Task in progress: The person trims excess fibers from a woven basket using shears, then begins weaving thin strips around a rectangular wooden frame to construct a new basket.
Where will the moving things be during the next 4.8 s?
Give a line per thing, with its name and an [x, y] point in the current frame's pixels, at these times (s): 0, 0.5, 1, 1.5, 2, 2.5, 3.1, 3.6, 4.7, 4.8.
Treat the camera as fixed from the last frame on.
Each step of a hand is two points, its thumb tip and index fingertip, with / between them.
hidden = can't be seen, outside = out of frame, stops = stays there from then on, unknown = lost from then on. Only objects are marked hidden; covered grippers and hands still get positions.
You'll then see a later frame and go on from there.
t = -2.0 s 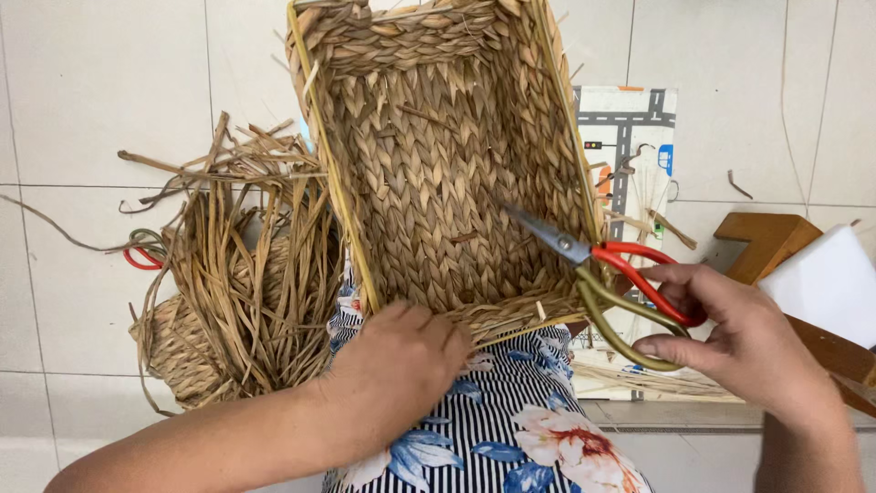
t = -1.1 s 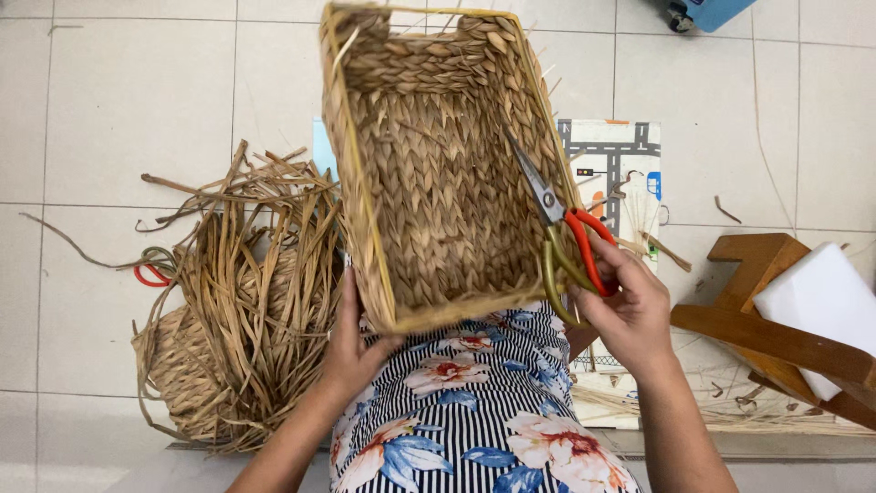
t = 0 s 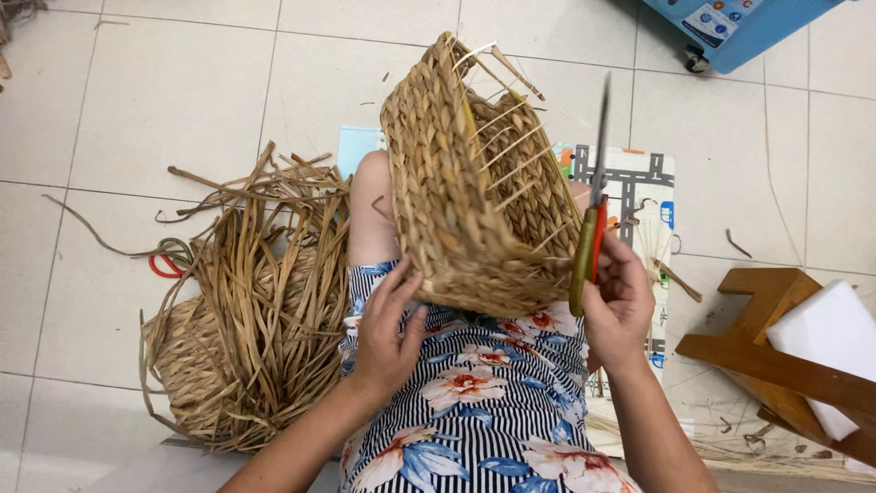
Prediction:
woven rectangular basket: [472, 185] [510, 173] [548, 180] [508, 263] [472, 286] [485, 281] [484, 291] [486, 292] stops
shears with red and olive handles: [594, 219] [747, 174] [817, 171] [709, 140] [660, 194] [651, 260] [663, 251] [713, 265] stops
left hand: [423, 307]/[417, 272] [528, 363]/[545, 324] [356, 101]/[368, 75] [311, 199]/[294, 206] [358, 155]/[319, 185] [379, 163]/[342, 151] [366, 179]/[337, 170] [370, 182]/[339, 171] [378, 182]/[343, 150] [378, 186]/[354, 138]
right hand: [582, 277]/[599, 235] [687, 228]/[716, 214] [787, 218]/[758, 214] [647, 209]/[643, 201] [642, 219]/[658, 211] [666, 341]/[690, 254] [677, 317]/[703, 264] [735, 342]/[772, 262] [748, 321]/[754, 273] [743, 310]/[750, 269]

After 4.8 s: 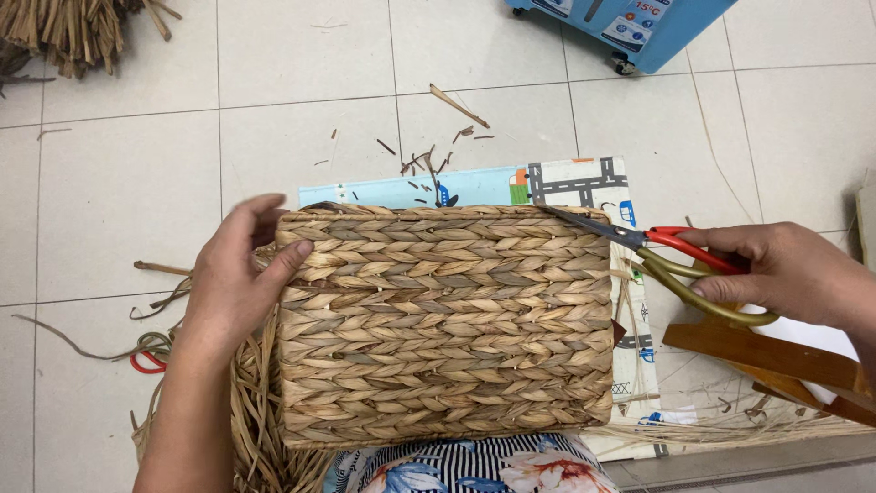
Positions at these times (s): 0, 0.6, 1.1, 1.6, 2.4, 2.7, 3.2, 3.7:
woven rectangular basket: [446, 326] [458, 320] [454, 303] [446, 242] [446, 252] [442, 243] [431, 234] [394, 241]
shears with red and olive handles: [657, 252] [598, 239] [598, 209] [650, 217] [688, 111] [609, 169] [588, 272] [571, 357]
left hand: [310, 245]/[280, 203] [328, 211]/[328, 214] [256, 245]/[260, 220] [239, 274]/[260, 258] [200, 247]/[245, 209] [286, 275]/[281, 239] [218, 274]/[234, 267] [201, 323]/[223, 313]
right hand: [694, 292]/[696, 249] [643, 300]/[648, 240] [605, 268]/[615, 221] [630, 245]/[628, 241] [669, 147]/[652, 146] [591, 196]/[589, 193] [569, 317]/[585, 310] [560, 261]/[563, 258]

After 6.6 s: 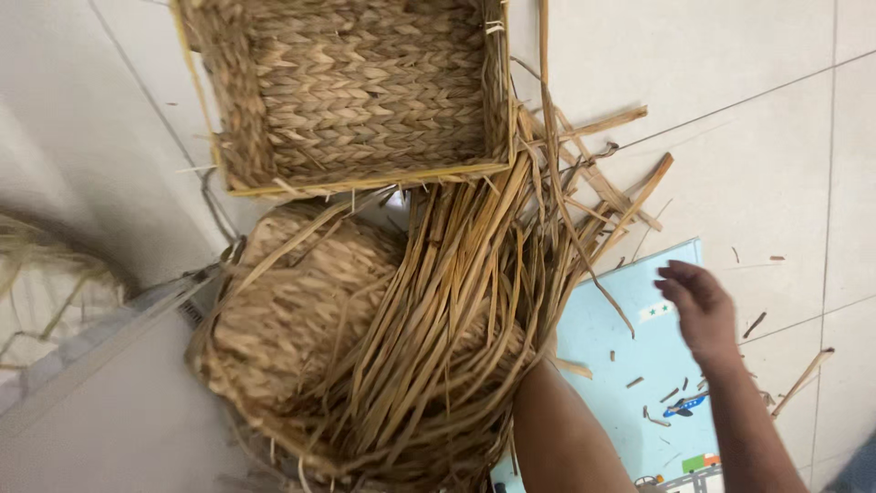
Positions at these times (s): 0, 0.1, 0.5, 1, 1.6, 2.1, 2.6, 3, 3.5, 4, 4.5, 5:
yellow basket frame with woven base: hidden hidden [330, 207] outside outside outside [779, 409] [811, 490] [734, 484] [679, 422] outside [700, 444]
right hand: [667, 287]/[666, 269] [648, 323]/[647, 304] [652, 415]/[649, 394] [773, 419]/[750, 365] [783, 369]/[759, 316] [668, 338]/[655, 306] outside outside outside outside outside outside

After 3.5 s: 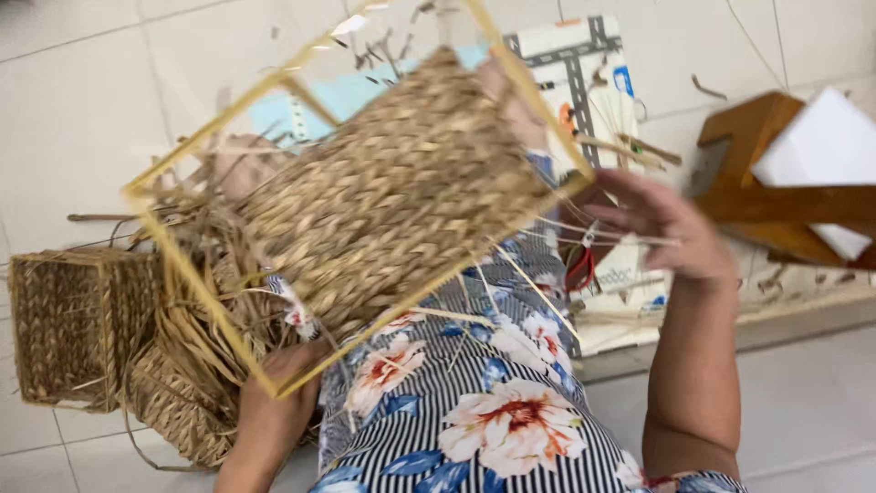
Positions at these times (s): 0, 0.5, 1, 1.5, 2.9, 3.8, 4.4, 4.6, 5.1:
shears with red and olive handles: [582, 264] [582, 264] [594, 261] [617, 254] [419, 234] [423, 233] [399, 243] [379, 244] [393, 215]
yellow basket frame with woven base: [376, 192] [332, 202] [334, 206] [374, 187] [371, 198] [362, 200] [371, 194] [369, 192] [354, 191]
left hand: [320, 365]/[324, 349] [192, 409]/[187, 379] [197, 294]/[185, 272] [319, 238]/[321, 233] [315, 219]/[321, 211] [293, 214]/[294, 185] [321, 264]/[330, 258] [318, 267]/[327, 260] [239, 183]/[249, 163]
right hand: [650, 238]/[619, 171] [552, 252]/[564, 256] [585, 253]/[583, 249] [627, 299]/[628, 233] [456, 271]/[445, 225] [454, 272]/[447, 221] [449, 262]/[407, 217] [422, 260]/[384, 220] [431, 252]/[407, 194]

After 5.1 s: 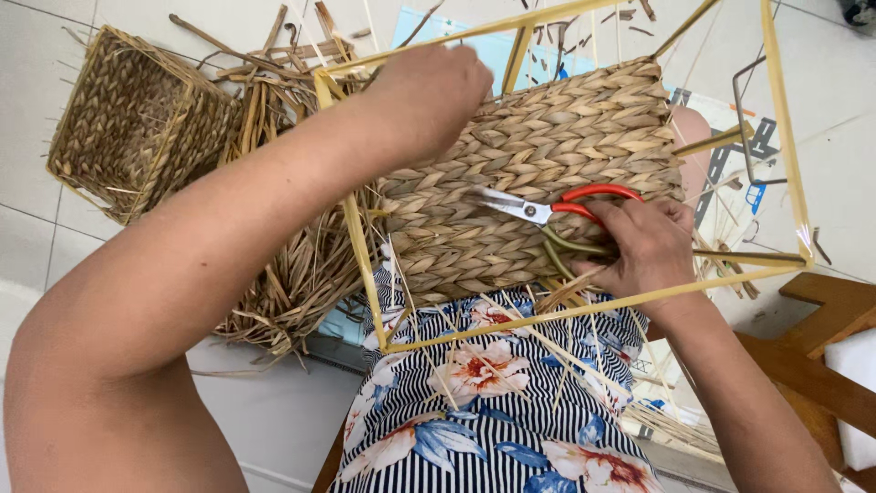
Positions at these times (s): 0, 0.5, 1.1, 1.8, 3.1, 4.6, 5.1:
shears with red and olive handles: [558, 216] [581, 196] [636, 268] hidden hidden hidden hidden
yellow basket frame with woven base: [537, 175] [537, 175] [533, 173] [511, 173] [573, 165] [586, 173] [586, 173]
left hand: [448, 111]/[466, 96] [452, 142]/[462, 128] [458, 226]/[463, 224] [283, 215]/[283, 209] [407, 262]/[401, 251] [225, 206]/[224, 204] [276, 233]/[260, 227]
right hand: [577, 270]/[593, 207] [597, 257]/[616, 206] [672, 332]/[690, 279] [727, 360]/[732, 347] [753, 233]/[750, 221] [679, 321]/[676, 316] [608, 317]/[609, 303]

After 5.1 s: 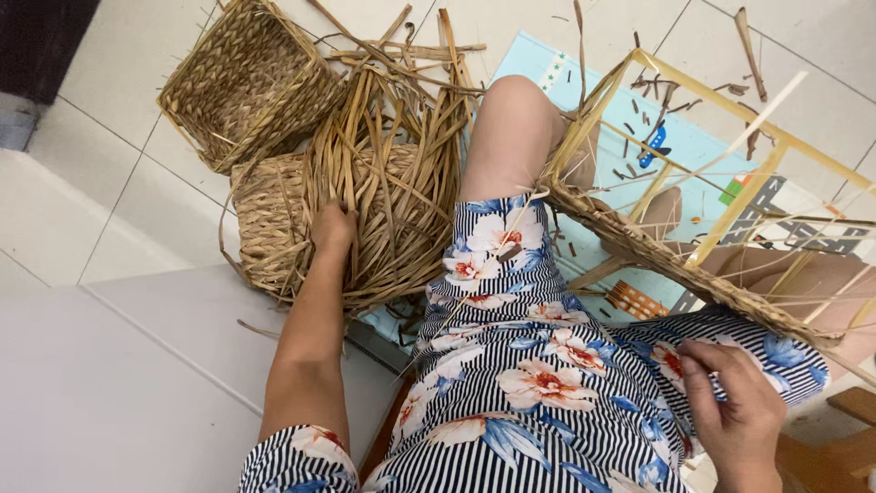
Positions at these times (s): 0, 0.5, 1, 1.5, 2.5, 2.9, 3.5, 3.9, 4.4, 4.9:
yellow basket frame with woven base: [712, 212] [712, 212] [712, 212] [712, 212] [712, 212] [712, 212] [627, 210] [611, 206] [632, 194] [656, 187]
long dried fiber strip: [337, 185] [354, 248] [434, 200] [591, 361] outside [792, 457] [737, 296] [712, 308] [742, 317] [762, 372]
left hand: [349, 209]/[335, 201] [348, 199]/[352, 191] [458, 219]/[454, 214] [494, 354]/[503, 347] [728, 324]/[745, 311] [780, 406]/[828, 396] [711, 323]/[717, 323] [704, 309]/[717, 253] [732, 322]/[742, 311] [744, 316]/[761, 303]
right hand: [687, 359]/[691, 345] [631, 339]/[626, 323] [510, 305]/[506, 268] [757, 420]/[747, 385] [782, 491]/[838, 463] [754, 455]/[763, 428] [741, 316]/[735, 304] [719, 325]/[707, 312] [725, 313]/[714, 302] [758, 368]/[757, 355]

